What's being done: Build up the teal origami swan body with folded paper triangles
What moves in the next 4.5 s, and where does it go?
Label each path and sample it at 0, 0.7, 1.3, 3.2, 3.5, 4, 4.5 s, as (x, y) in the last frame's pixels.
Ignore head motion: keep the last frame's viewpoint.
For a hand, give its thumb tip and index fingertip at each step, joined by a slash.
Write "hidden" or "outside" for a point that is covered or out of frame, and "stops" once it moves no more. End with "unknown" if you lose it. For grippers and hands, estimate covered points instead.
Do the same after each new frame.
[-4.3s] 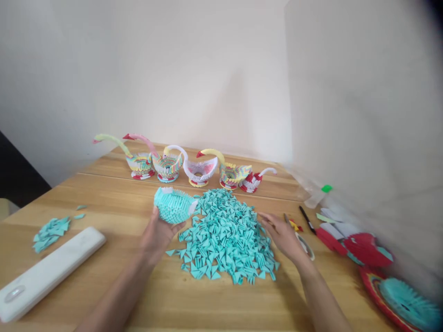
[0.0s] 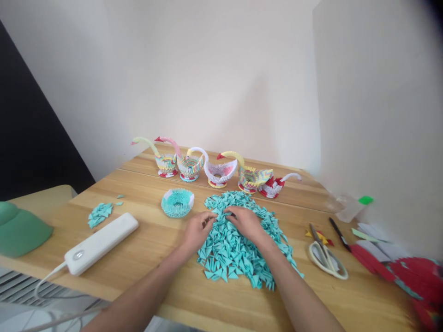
folded teal paper triangle: (223, 214) (226, 227) (226, 228) hidden hidden hidden hidden
left hand: (214, 219)/(218, 218) (225, 226)/(224, 232) (226, 227)/(223, 232) (221, 225)/(225, 226) (221, 222)/(225, 224) (243, 223)/(240, 224) (233, 217)/(229, 221)
right hand: (228, 216)/(223, 213) (227, 230)/(227, 226) (226, 230)/(223, 226) unknown

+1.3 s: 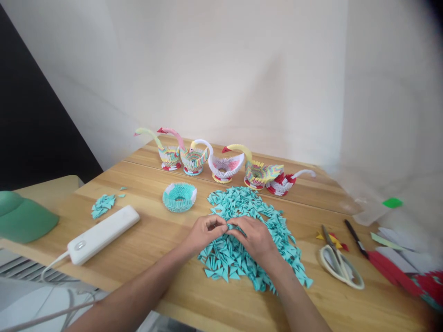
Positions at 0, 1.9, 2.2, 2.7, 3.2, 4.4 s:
folded teal paper triangle: hidden hidden hidden (246, 224) (239, 221) (233, 211)
left hand: (228, 226)/(225, 231) (223, 224)/(228, 224) (224, 221)/(228, 222) (248, 224)/(244, 223) (237, 216)/(233, 220) (229, 217)/(229, 221)

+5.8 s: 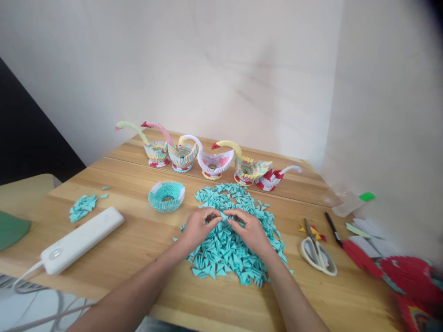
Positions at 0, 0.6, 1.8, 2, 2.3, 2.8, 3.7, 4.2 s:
left hand: (221, 218)/(221, 218) (217, 214)/(215, 217) (228, 222)/(226, 229) (226, 219)/(224, 222) (224, 215)/(221, 225) (225, 217)/(222, 222) (223, 224)/(225, 227) (167, 201)/(168, 195)
right hand: (229, 220)/(222, 214) (234, 219)/(225, 209) (229, 218)/(226, 221) (230, 217)/(227, 222) (230, 219)/(226, 214) (230, 218)/(228, 218) (233, 214)/(231, 227) (232, 218)/(232, 219)

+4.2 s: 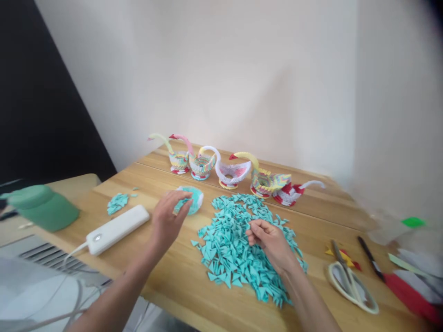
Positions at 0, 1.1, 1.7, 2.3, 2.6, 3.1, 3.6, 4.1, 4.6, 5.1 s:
teal origami swan body: (188, 200) (209, 199) (219, 214) (220, 215) (220, 216) (216, 212) (215, 209) (191, 202) (187, 202) (190, 204)
folded teal paper triangle: (248, 228) (230, 197) (235, 220) (232, 221) (230, 220) hidden hidden hidden hidden hidden
left hand: (190, 201)/(191, 197) (210, 213)/(201, 182) (222, 232)/(219, 200) (221, 235)/(222, 204) (221, 235)/(223, 205) (220, 227)/(215, 196) (219, 226)/(213, 196) (191, 214)/(186, 188) (186, 216)/(186, 208) (186, 217)/(187, 205)
right hand: (249, 224)/(248, 227) (238, 194)/(240, 193) (237, 219)/(239, 220) (232, 221)/(235, 220) (231, 223)/(234, 215) (235, 214)/(232, 207) (218, 215)/(219, 211) (188, 208)/(187, 208) (185, 211)/(182, 212) (199, 206)/(198, 205)

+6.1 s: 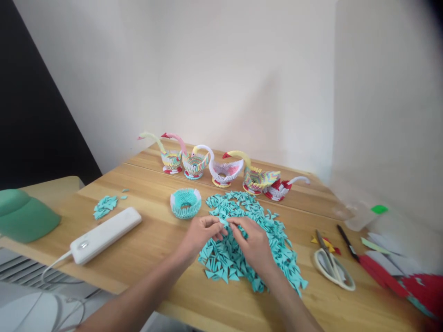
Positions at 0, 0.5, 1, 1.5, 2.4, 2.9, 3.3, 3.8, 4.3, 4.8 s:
folded teal paper triangle: (224, 222) (227, 228) (226, 228) (227, 235) (230, 229) stops
left hand: (226, 225)/(225, 231) (226, 228)/(223, 238) (225, 232)/(223, 240) (228, 227)/(224, 239) stops

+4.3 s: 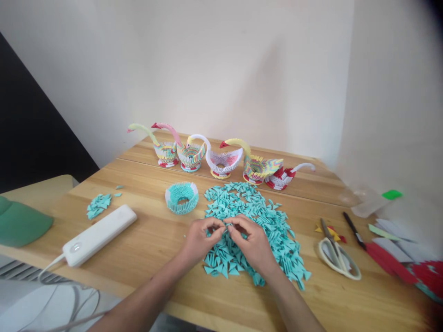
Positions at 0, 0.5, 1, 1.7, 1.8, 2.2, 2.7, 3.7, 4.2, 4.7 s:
left hand: (225, 228)/(225, 233) (224, 228)/(224, 232) (224, 227)/(224, 232) (231, 231)/(225, 218) (230, 230)/(225, 218) (225, 221)/(221, 229) stops

